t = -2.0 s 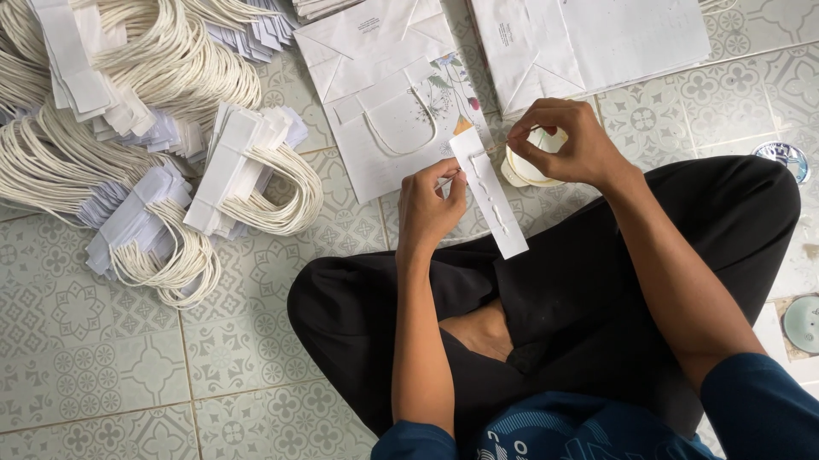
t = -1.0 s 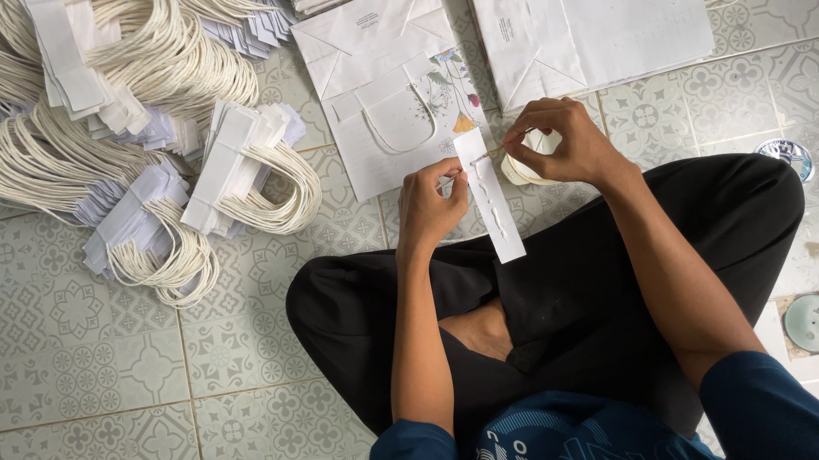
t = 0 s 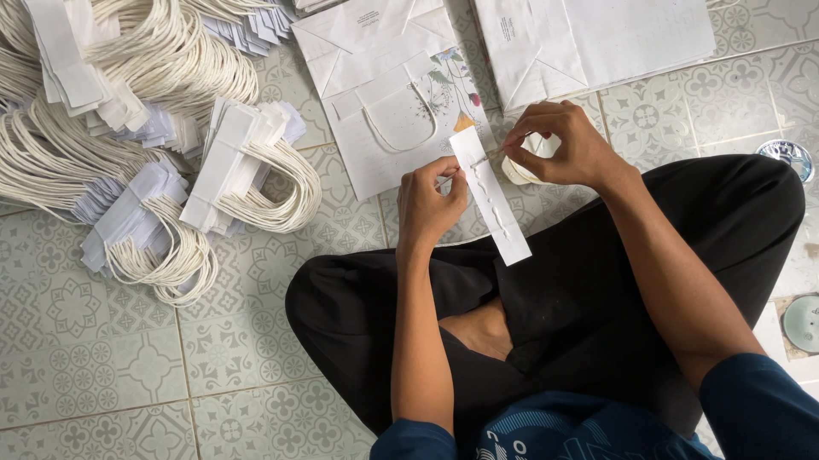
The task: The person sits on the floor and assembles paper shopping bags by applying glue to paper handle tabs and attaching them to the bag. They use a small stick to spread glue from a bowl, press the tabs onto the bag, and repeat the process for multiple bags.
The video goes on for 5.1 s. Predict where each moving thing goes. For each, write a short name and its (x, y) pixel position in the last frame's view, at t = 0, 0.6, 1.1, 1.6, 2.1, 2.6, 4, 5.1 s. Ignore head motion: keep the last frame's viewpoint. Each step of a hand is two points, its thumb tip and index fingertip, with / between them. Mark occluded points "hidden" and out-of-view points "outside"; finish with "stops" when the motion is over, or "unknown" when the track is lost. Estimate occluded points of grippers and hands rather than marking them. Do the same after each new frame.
white cord handle with paper tab: (490, 197) (490, 197) (490, 196) (489, 196) (488, 195) (485, 194) (482, 192) (477, 183)
thin glue stick: (494, 155) (492, 161) (492, 162) (490, 166) (493, 171) (494, 175) (495, 182) (495, 187)
left hand: (457, 179)/(464, 175) (455, 179)/(462, 175) (454, 179)/(462, 174) (455, 179)/(461, 173) (452, 178)/(460, 173) (452, 176)/(459, 171) (448, 176)/(456, 169) (441, 170)/(448, 163)
right hand: (509, 150)/(511, 146) (509, 159)/(509, 155) (510, 157)/(512, 155) (509, 160)/(511, 156) (512, 165)/(513, 161) (509, 165)/(513, 162) (506, 173)/(511, 169) (506, 179)/(511, 176)

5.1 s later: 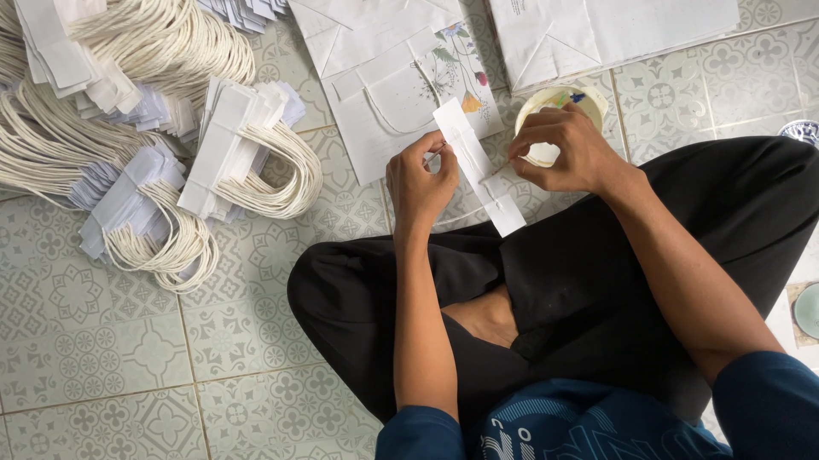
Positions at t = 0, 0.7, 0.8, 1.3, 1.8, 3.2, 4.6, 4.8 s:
white cord handle with paper tab: (479, 167) (474, 164) (473, 163) (469, 157) (466, 156) outside (425, 188) (414, 195)
thin glue stick: (498, 171) (500, 180) (500, 180) (503, 184) (506, 187) hidden (614, 131) (614, 131)
left hand: (442, 154)/(449, 147) (437, 152)/(444, 143) (436, 150)/(443, 142) (432, 147)/(439, 137) (428, 148)/(437, 139) (394, 176)/(382, 155) (399, 147)/(395, 153) (393, 145)/(389, 151)
right hand: (509, 163)/(514, 160) (508, 168)/(519, 168) (508, 169)/(519, 169) (509, 174)/(522, 173) (516, 172)/(531, 176) (574, 84)/(559, 88) (489, 203)/(482, 213) (468, 218)/(461, 230)

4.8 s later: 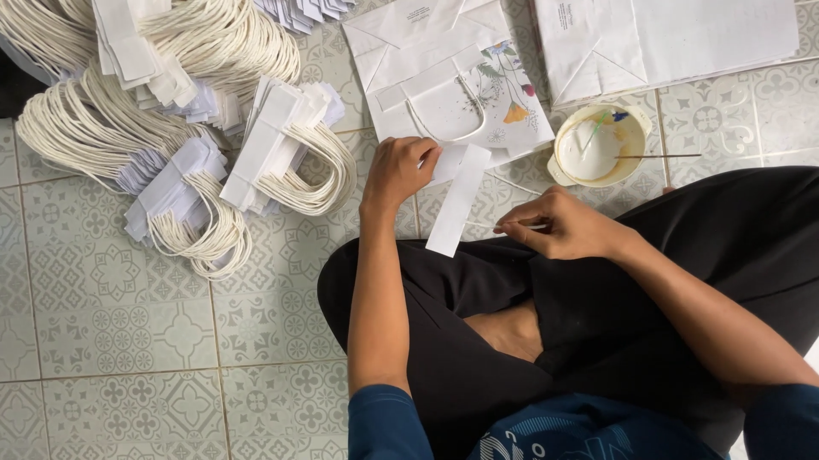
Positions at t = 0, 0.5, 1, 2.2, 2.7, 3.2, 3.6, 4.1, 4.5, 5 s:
white paper bag with floral print: (444, 80) (445, 80) (445, 87) (455, 85) (457, 86) (456, 88) (456, 87) (458, 92) (451, 87) (450, 87)
white cord handle with paper tab: (458, 201) (467, 188) (477, 165) (484, 189) (486, 189) (486, 189) (485, 191) (470, 201) (458, 210) (458, 210)
left hand: (437, 148)/(432, 154) (434, 141)/(432, 147) (437, 148)/(434, 157) (451, 160)/(444, 168) (450, 161)/(444, 170) (449, 161)/(443, 171) (450, 164)/(445, 172) (431, 160)/(432, 145) (416, 161)/(423, 143) (427, 143)/(422, 147)
right hand: (510, 229)/(501, 239) (506, 216)/(498, 223) (485, 194)/(484, 201) (518, 194)/(514, 176) (520, 194)/(514, 181) (518, 195)/(513, 180) (518, 195)/(512, 180) (469, 181)/(473, 148) (477, 172)/(492, 142) (422, 205)/(425, 173)

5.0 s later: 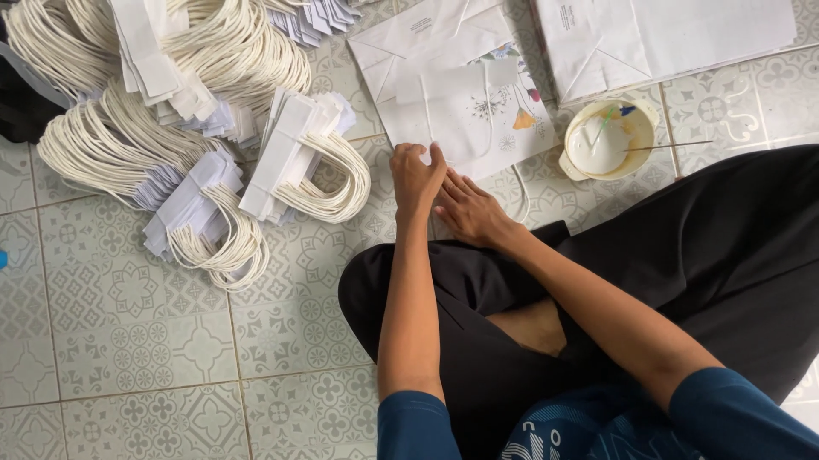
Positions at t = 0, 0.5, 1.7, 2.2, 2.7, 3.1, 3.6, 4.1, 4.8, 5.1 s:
white cord handle with paper tab: (456, 83) (456, 83) (572, 111) (544, 112) (527, 143) (527, 140) (535, 137) (538, 142) (552, 149) (554, 150)
thin glue stick: (669, 146) (669, 146) hidden hidden hidden (628, 142) (624, 166) (632, 136) (585, 145) (587, 144)
left hand: (435, 149)/(430, 154) (444, 139)/(422, 152) (500, 183)/(511, 189) (502, 164)/(522, 144) (506, 160)/(522, 156) (494, 155)/(514, 151) (508, 155)/(521, 147) (517, 163)/(526, 150) (542, 168)/(548, 143) (543, 168)/(549, 142)
right hand: (433, 210)/(434, 179) (449, 207)/(448, 197) (692, 93)/(629, 72) (619, 106)/(613, 101) (638, 152)/(644, 138) (648, 145)/(637, 141) (637, 170)/(627, 166) (651, 136)/(643, 132) (597, 152)/(596, 142) (600, 150)/(598, 141)

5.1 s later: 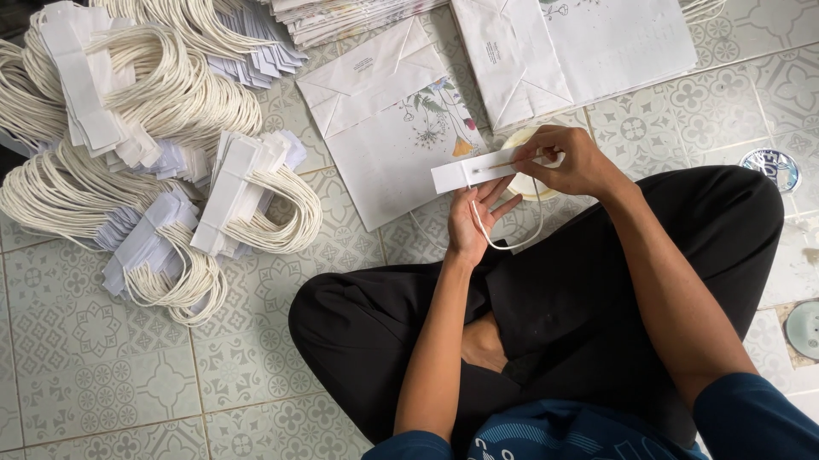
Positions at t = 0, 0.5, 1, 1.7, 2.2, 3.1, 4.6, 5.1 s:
white cord handle with paper tab: (484, 169) (484, 166) (484, 166) (482, 166) (481, 164) (457, 166) (480, 173) (483, 172)
thin glue stick: (502, 165) (503, 163) (506, 162) (513, 159) (516, 157) (581, 139) (545, 171) (547, 162)
left hand: (475, 186)/(478, 162) (473, 188)/(476, 162) (471, 187)/(473, 160) (466, 186)/(469, 170) (459, 187)/(462, 175) (433, 192)/(455, 176) (457, 197)/(476, 185) (458, 195)/(477, 185)
right hand: (522, 167)/(520, 159) (528, 166)/(524, 158) (529, 166)/(527, 157) (531, 164)/(531, 155) (537, 157)/(534, 151) (572, 139)/(572, 132) (562, 167)/(554, 166) (565, 159)/(556, 159)

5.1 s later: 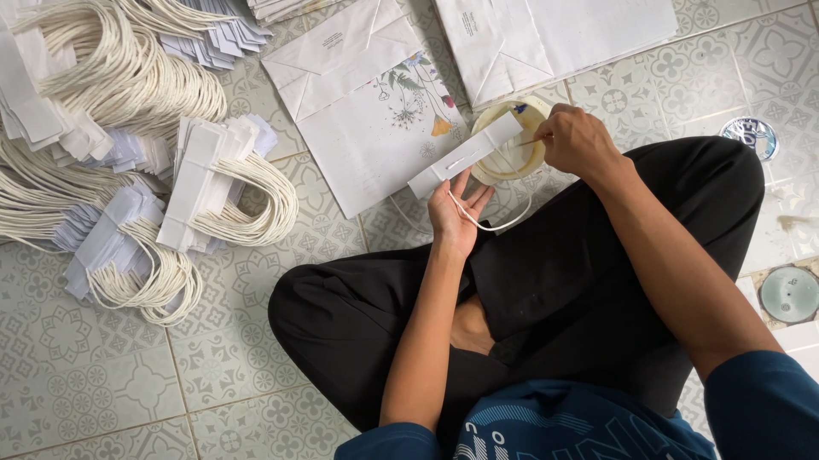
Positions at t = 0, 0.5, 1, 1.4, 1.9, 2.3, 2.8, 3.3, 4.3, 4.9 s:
white cord handle with paper tab: (466, 155) (463, 153) (446, 146) (454, 146) (457, 147) (456, 146) (455, 147) (439, 146) (464, 150) (464, 147)
thin glue stick: (530, 142) (527, 159) (517, 118) (502, 133) (505, 133) (510, 129) (516, 128) (547, 104) (528, 158) (482, 139)
left hand: (441, 180)/(460, 168) (437, 178)/(458, 160) (422, 169)/(435, 157) (431, 168)/(447, 159) (433, 169)/(444, 162) (431, 169)/(440, 162) (428, 171)/(440, 161) (413, 171)/(436, 153) (441, 170)/(446, 163) (452, 163)/(459, 171)
right hand: (548, 138)/(539, 139) (543, 158)/(536, 157) (538, 125)/(534, 114) (522, 135)/(517, 127) (526, 134)/(519, 127) (533, 128)/(528, 122) (536, 127)/(532, 119) (559, 110)/(562, 99) (549, 155)/(545, 152) (501, 139)/(500, 128)

